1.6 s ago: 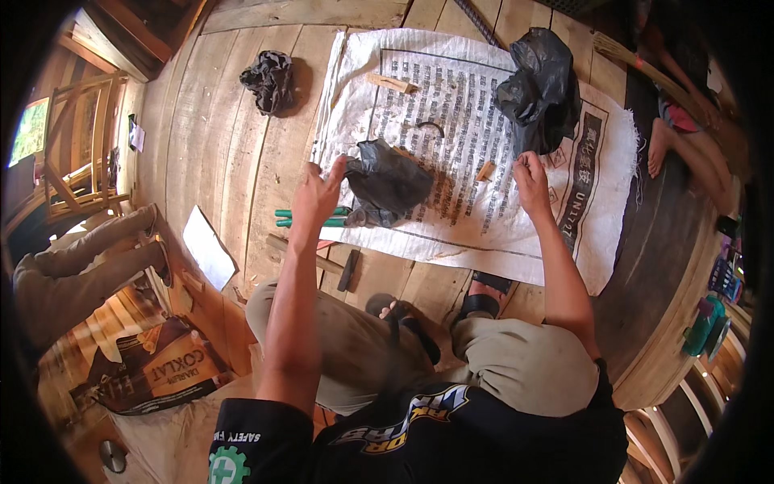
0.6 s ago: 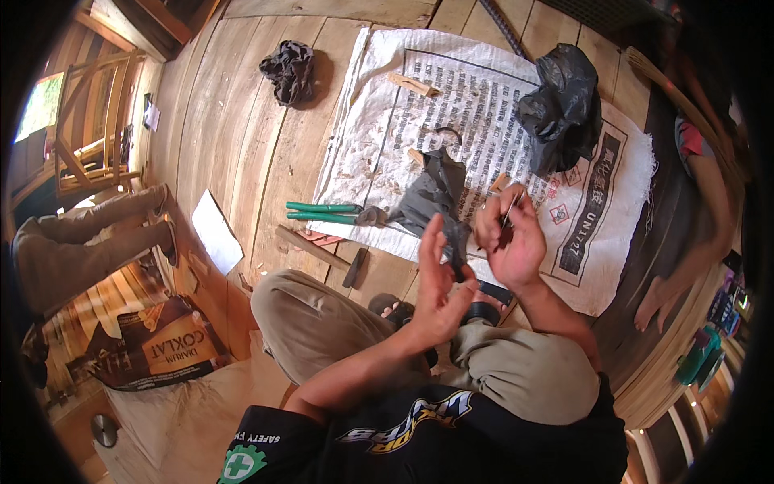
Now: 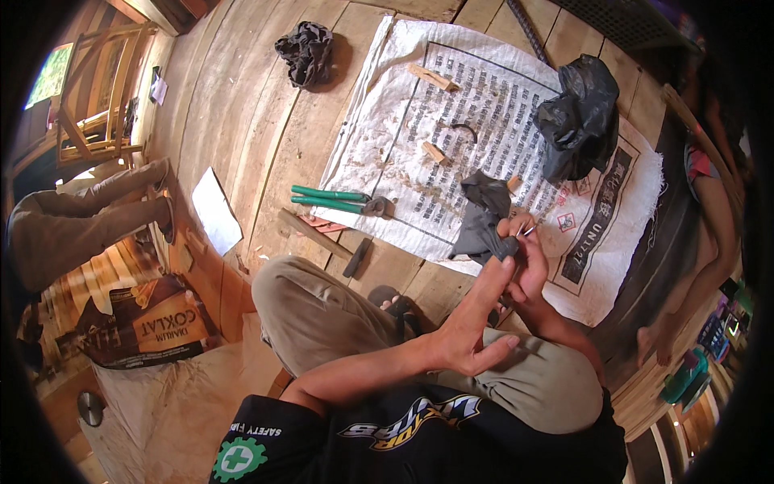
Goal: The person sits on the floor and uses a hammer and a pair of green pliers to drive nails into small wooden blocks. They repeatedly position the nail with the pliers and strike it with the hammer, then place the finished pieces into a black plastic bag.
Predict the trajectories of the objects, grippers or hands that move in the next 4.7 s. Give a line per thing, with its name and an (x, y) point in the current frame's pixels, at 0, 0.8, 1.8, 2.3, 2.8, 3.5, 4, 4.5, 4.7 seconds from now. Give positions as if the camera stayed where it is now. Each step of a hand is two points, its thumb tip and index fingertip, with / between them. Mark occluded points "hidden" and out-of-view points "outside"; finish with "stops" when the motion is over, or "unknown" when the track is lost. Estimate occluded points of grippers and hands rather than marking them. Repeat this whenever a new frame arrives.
small black plastic bag: (484, 220) (481, 224) (466, 175) (469, 174) (461, 174) stops
large black plastic bag: (578, 119) (578, 119) (619, 176) stops
small brown wooden block: (514, 183) (514, 183) (514, 183) (514, 183) (496, 218) (468, 267) hidden hidden hidden
left hand: (510, 338)/(508, 265) (467, 312)/(465, 226) (453, 229)/(429, 173) (450, 231)/(446, 182) (482, 287)/(488, 265) (467, 257)/(465, 260) (460, 296)/(455, 286) (396, 340)/(383, 327) (373, 332)/(359, 324)
right hand: (522, 234)/(514, 226) (470, 251)/(473, 237) (618, 221)/(619, 213) (550, 213)/(556, 210) (494, 240)/(494, 237) (476, 256)/(475, 256) (405, 242)/(402, 229) (366, 205)/(360, 188) (367, 203)/(361, 186)

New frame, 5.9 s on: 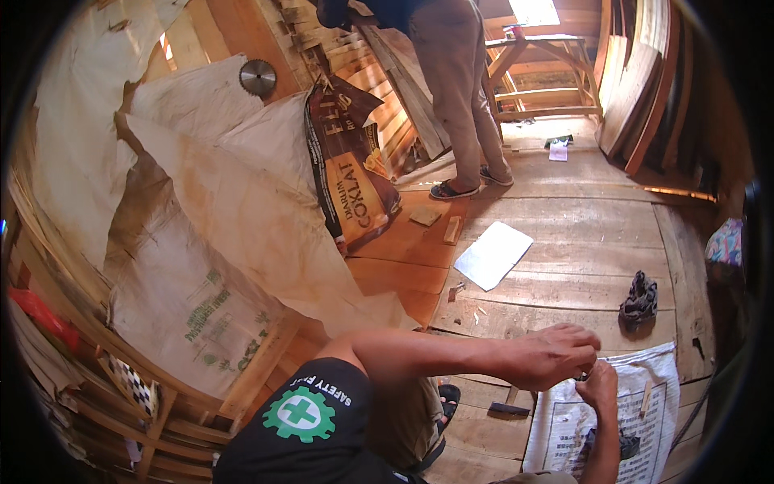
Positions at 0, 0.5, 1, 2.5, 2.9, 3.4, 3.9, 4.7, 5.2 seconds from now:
green-handled pliers: (585, 375) (594, 241) (625, 300) (640, 238) (645, 259) (655, 262) (681, 263) (648, 281) (647, 287)
left hand: (580, 368)/(581, 362) (572, 306)/(569, 301) (572, 324)/(575, 316) (610, 322)/(612, 310) (595, 337)/(598, 327) (605, 323)/(603, 312) (631, 159)/(635, 152) (630, 192)/(633, 178) (624, 187)/(625, 184)
right hand: (581, 379)/(588, 373) (628, 277)/(636, 250) (651, 331)/(667, 294) (634, 259)/(628, 247) (645, 263)/(651, 258) (646, 282)/(651, 261) (670, 299)/(665, 257) (641, 309)/(641, 283) (643, 301)/(642, 279)

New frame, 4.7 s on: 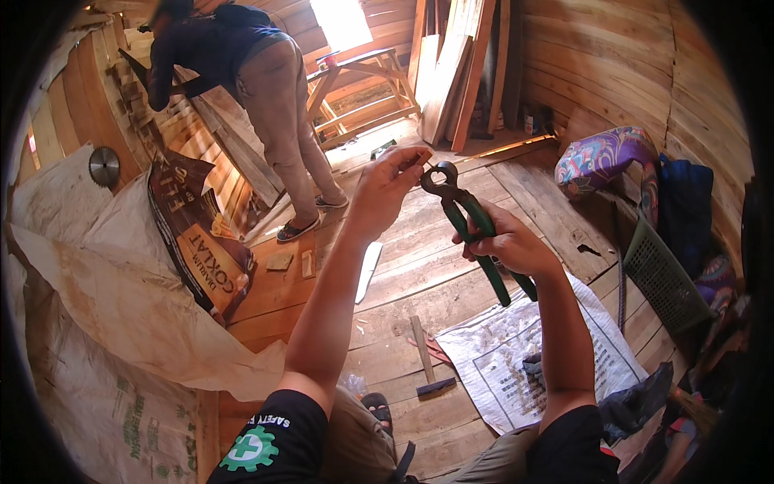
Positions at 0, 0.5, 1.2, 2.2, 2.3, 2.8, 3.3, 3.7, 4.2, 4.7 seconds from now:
green-handled pliers: (472, 224) (474, 228) (468, 231) (474, 225) (478, 222) (518, 195) (526, 194) (523, 191) (503, 184) (508, 189)
small brown wooden block: (426, 159) (431, 160) (434, 164) (439, 160) (441, 155) (496, 105) (517, 129) (523, 122) (501, 103) (498, 113)
left hand: (422, 165)/(425, 154) (418, 164)/(420, 162) (426, 169)/(431, 169) (436, 168)/(431, 162) (447, 179)/(438, 167) (535, 288)/(504, 207) (525, 276)/(504, 204) (523, 278)/(505, 230) (512, 266)/(492, 218) (517, 270)/(499, 218)
right hand: (478, 247)/(467, 229) (477, 240)/(467, 226) (464, 233)/(464, 220) (473, 229)/(476, 211) (473, 226)/(476, 208) (512, 203)/(516, 179) (486, 209)/(497, 181) (496, 197)/(500, 190) (478, 202)/(480, 185) (480, 208)/(485, 201)

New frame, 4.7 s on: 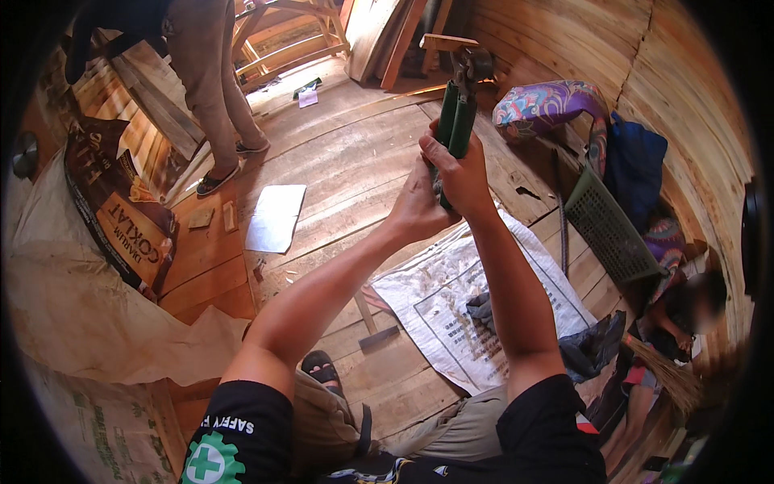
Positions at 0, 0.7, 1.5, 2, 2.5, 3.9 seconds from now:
green-handled pliers: (457, 119) (454, 120) (456, 135) (467, 126) (470, 128) (481, 248)
small brown wooden block: (446, 42) (456, 38) (460, 50) (391, 135) (328, 225) (328, 225)
left hand: (466, 209)/(443, 151) (458, 205)/(435, 159) (455, 206)/(428, 160) (457, 197)/(434, 152) (454, 200)/(443, 173) (299, 230)/(292, 230)
right hand: (424, 137)/(430, 130) (431, 133)/(432, 133) (423, 136)/(425, 132) (438, 125)/(441, 129) (439, 130)/(446, 136) (471, 244)/(479, 245)

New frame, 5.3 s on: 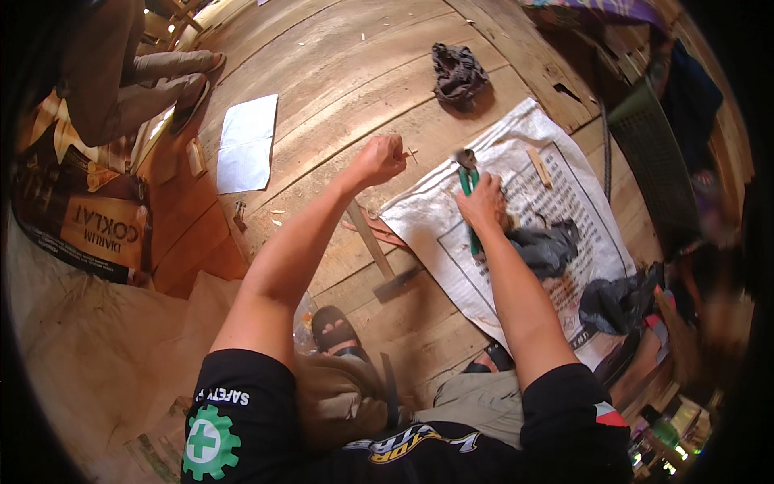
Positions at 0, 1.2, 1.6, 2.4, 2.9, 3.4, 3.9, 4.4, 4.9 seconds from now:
small brown wooden block: (409, 154) (498, 161) (421, 160) (417, 174) (474, 207) (498, 275) (469, 322) (471, 313) (470, 314)
small pale wooden block: hidden hidden hidden (513, 219) hidden hidden hidden (498, 224) (464, 222)
left hand: (403, 158)/(394, 157) (475, 141)/(462, 141) (395, 155)/(391, 156) (398, 172)/(393, 170) (455, 201)/(449, 201) (484, 231)/(477, 224) (501, 216)/(517, 207) (491, 226)/(490, 215) (453, 230)/(453, 215)
right hand: (462, 190)/(484, 179) (562, 194)/(561, 197) (590, 249)/(589, 248) (549, 265)/(547, 254) (576, 228)/(571, 210) (503, 272)/(503, 264) (478, 328)/(475, 313) (480, 312)/(478, 302) (456, 238)/(460, 209)

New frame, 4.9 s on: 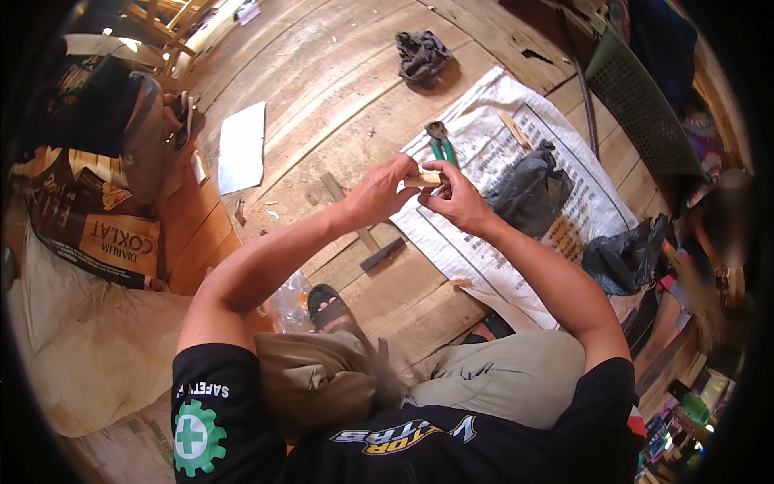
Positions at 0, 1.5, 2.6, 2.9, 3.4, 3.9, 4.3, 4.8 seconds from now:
green-handled pliers: (443, 148) (457, 150) (388, 262) (381, 263) (380, 283) (346, 258) (307, 237) (282, 243)
small pale wooden block: (423, 179) (339, 243) (337, 233) (342, 230) (320, 237) hidden hidden hidden
left hand: (418, 190)/(414, 176) (344, 252)/(339, 249) (342, 247)/(343, 229) (347, 244)/(348, 226) (389, 288)/(379, 249) (368, 266)/(361, 252) (343, 248)/(331, 226) (316, 233)/(304, 220)
right hand: (420, 197)/(425, 171) (457, 163)/(466, 154) (419, 280)/(408, 270) (407, 285)/(402, 269) (372, 285)/(378, 281) (365, 258)/(351, 229) (297, 256)/(301, 222) (278, 247)/(269, 226)

